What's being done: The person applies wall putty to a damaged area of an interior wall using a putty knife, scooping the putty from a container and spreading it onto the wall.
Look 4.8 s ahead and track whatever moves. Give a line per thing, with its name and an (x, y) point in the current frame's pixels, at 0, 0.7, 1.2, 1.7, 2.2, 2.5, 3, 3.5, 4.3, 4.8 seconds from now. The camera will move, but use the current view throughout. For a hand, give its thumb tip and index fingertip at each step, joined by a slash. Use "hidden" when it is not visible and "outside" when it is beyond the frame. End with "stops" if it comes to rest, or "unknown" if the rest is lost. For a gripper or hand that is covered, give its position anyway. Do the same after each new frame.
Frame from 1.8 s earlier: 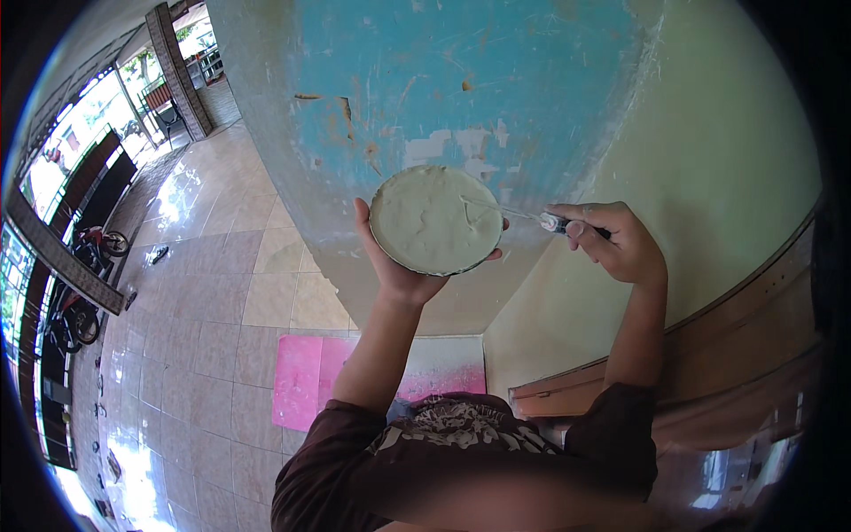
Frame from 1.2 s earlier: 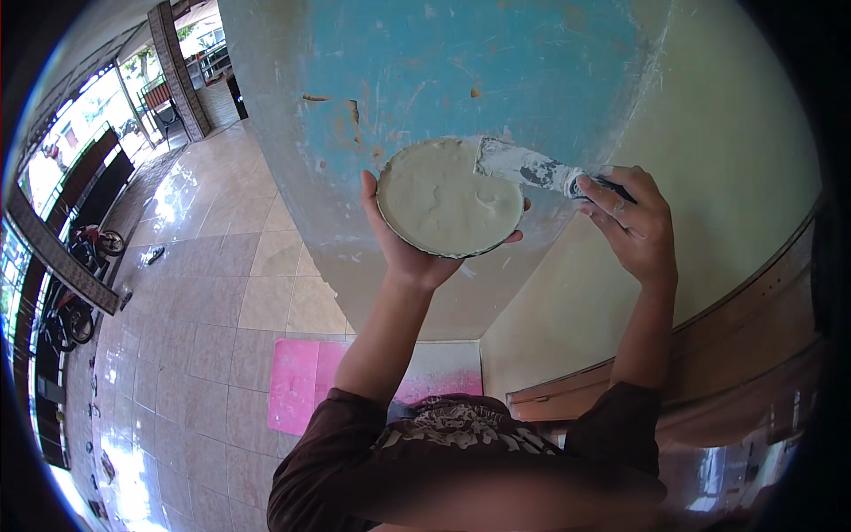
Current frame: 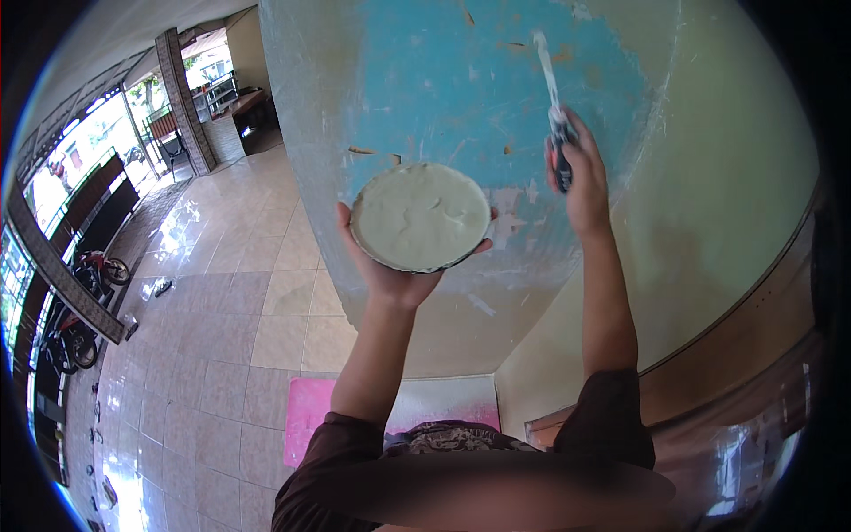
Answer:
round container of pale putty: (420, 218) (368, 215) (332, 214) (329, 216) stops
putty knife with black and orange handle: (556, 114) outside outside (475, 12) (475, 6) (476, 17) (472, 1) outside outside outside
right hand: (567, 142)/(558, 109) (474, 32)/outside (477, 38)/(487, 2) (466, 53)/(477, 16) (464, 56)/(477, 18) (467, 55)/(477, 20) (465, 47)/(473, 13) (468, 32)/outside (482, 29)/outside (475, 33)/outside

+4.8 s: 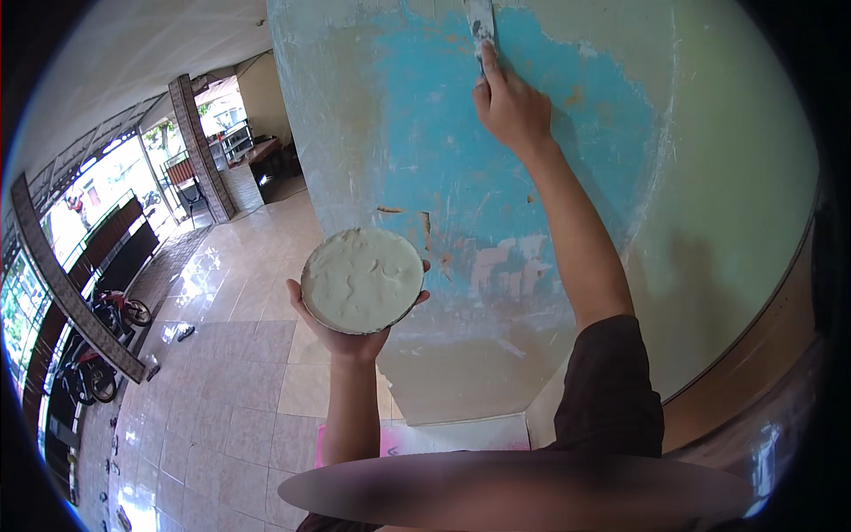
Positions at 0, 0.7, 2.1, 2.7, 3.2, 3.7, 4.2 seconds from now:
round container of pale putty: (362, 281) (359, 285) (353, 284) (353, 291) (358, 294) (432, 324) (489, 354)
putty knife with black and orange handle: (483, 37) (481, 36) (450, 29) (442, 33) (440, 55) (517, 309) (557, 340)
left hand: (285, 284)/(361, 235) (283, 289)/(361, 238) (280, 289)/(356, 239) (279, 296)/(359, 246) (281, 297)/(361, 248) (363, 317)/(433, 280) (424, 340)/(477, 314)
right hand: (485, 81)/(488, 45) (481, 86)/(481, 49) (449, 78)/(451, 39) (447, 75)/(447, 34) (440, 100)/(442, 59) (532, 323)/(524, 304) (571, 352)/(565, 337)

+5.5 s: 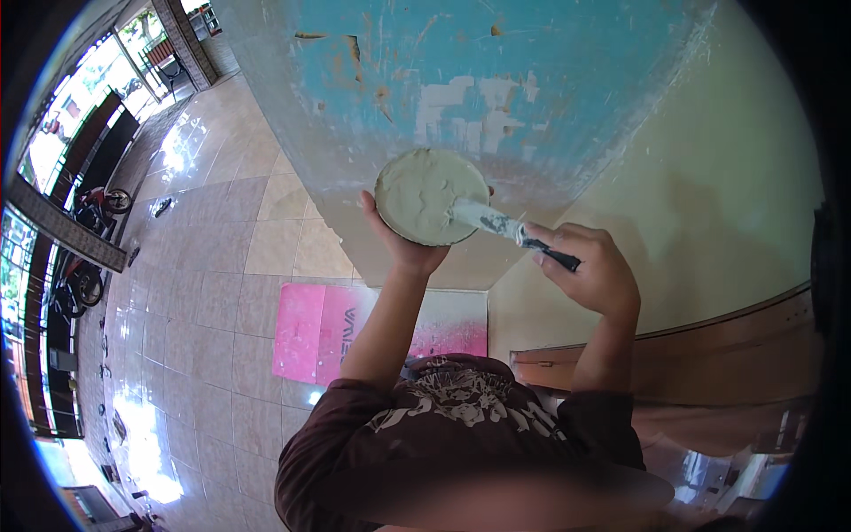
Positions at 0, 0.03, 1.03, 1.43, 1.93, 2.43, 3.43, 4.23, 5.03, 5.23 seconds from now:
round container of pale putty: (432, 197) (432, 195) (435, 189) (439, 189) (434, 184) (444, 185) (384, 37) (325, 41) (317, 39) (324, 40)
putty knife with black and orange handle: (515, 231) (513, 231) (520, 199) (513, 209) (510, 204) (530, 183) outside outside outside outside
left hand: (356, 191)/(427, 155) (357, 188)/(424, 152) (347, 175)/(429, 140) (356, 173)/(436, 141) (353, 170)/(431, 140) (356, 167)/(444, 132) (273, 34)/outside (233, 41)/outside (221, 46)/outside (230, 46)/outside
right hand: (541, 264)/(523, 232) (542, 263)/(524, 230) (552, 233)/(531, 195) (542, 237)/(522, 199) (544, 231)/(521, 196) (562, 200)/(531, 191) (516, 9)/outside outside outside outside

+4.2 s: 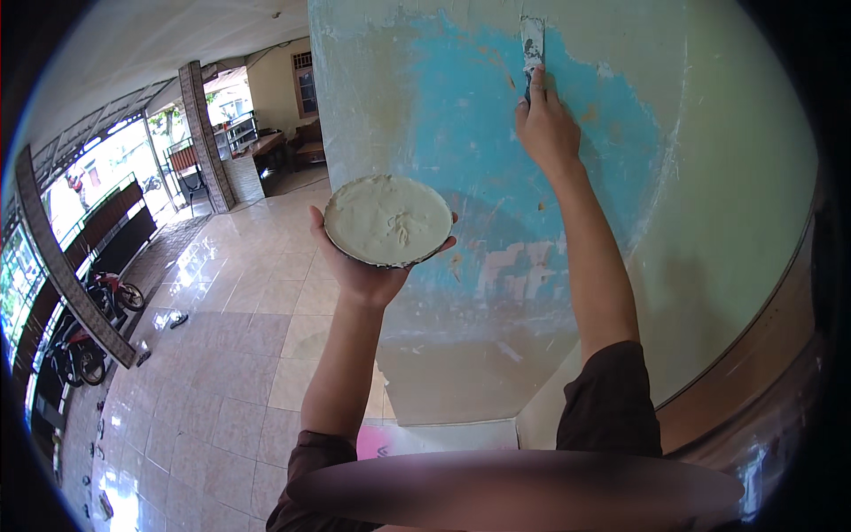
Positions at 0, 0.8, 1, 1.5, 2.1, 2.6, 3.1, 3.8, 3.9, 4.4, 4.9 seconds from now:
round container of pale putty: (388, 221) (382, 219) (387, 220) (386, 218) (386, 226) (389, 232) (388, 224) (389, 226) (384, 226) (377, 233) (372, 236)
putty knife with black and orange handle: (533, 63) (537, 61) (538, 54) (528, 49) (523, 68) (523, 74) (521, 78) (521, 43) (518, 61) (518, 72) (517, 77)
left hand: (308, 206)/(400, 175) (297, 208)/(390, 172) (306, 210)/(397, 176) (305, 206)/(402, 172) (304, 216)/(401, 183) (307, 220)/(404, 186) (307, 213)/(402, 182) (305, 214)/(397, 178) (303, 216)/(395, 180) (295, 223)/(386, 186) (291, 231)/(380, 193)
right hand: (523, 103)/(542, 68) (525, 102)/(545, 66) (527, 93)/(545, 61) (521, 89)/(535, 56) (515, 110)/(528, 72) (514, 110)/(527, 74) (515, 120)/(526, 85) (515, 81)/(528, 45) (512, 100)/(523, 64) (510, 105)/(522, 71) (511, 112)/(521, 80)

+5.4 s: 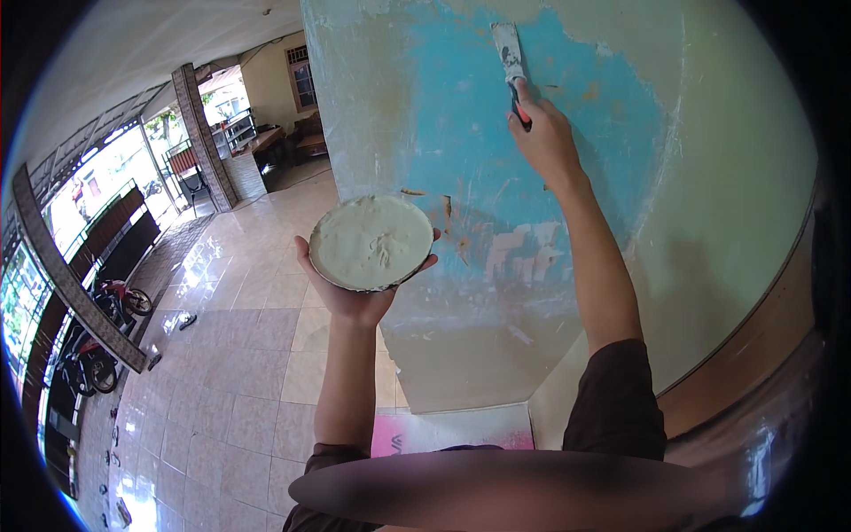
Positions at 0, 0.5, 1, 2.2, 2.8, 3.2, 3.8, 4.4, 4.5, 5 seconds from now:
round container of pale putty: (371, 243) hidden hidden (376, 238) (385, 241) (422, 277) (519, 320) (508, 342) (510, 343) (493, 355)
putty knife with black and orange handle: (513, 73) (512, 65) (495, 47) (473, 70) (535, 54) (555, 162) (581, 322) (575, 325) (581, 321) (577, 349)
right hand: (509, 117)/(518, 82) (504, 108)/(513, 72) (486, 96)/(496, 59) (478, 110)/(482, 75) (525, 97)/(539, 59) (565, 201)/(562, 175) (589, 335)/(588, 319) (588, 339)/(587, 322) (592, 338)/(592, 321) (591, 366)/(587, 341)

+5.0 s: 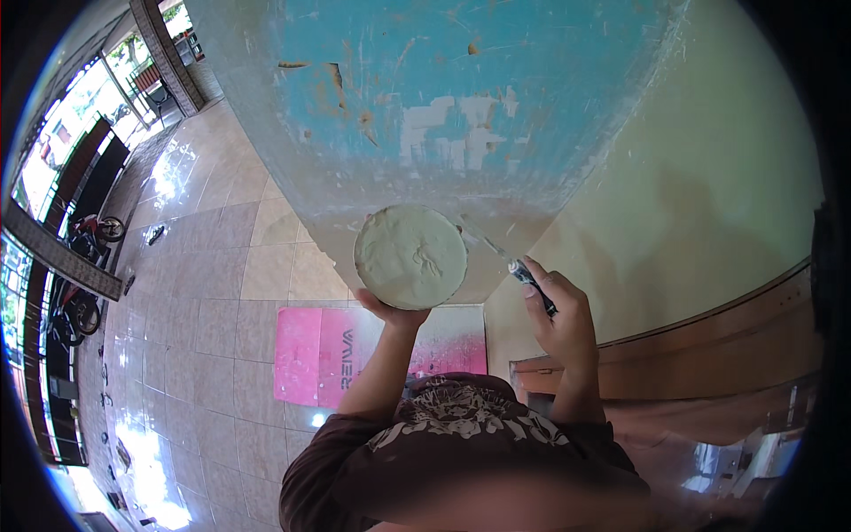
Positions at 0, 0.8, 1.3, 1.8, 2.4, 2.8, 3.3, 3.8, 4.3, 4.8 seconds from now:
round container of pale putty: (411, 257) (414, 251) (416, 248) (403, 233) (387, 215) (385, 220) (370, 219) (327, 177) (309, 172) (312, 170)
putty knife with black and orange handle: (512, 265) (495, 265) (489, 261) (481, 257) (446, 249) (454, 246) (481, 208) outside outside outside
right hand: (529, 289)/(526, 258) (516, 295)/(508, 266) (509, 292)/(501, 262) (501, 291)/(491, 260) (472, 288)/(458, 254) (480, 277)/(475, 247) (511, 231)/(476, 209) outside outside outside

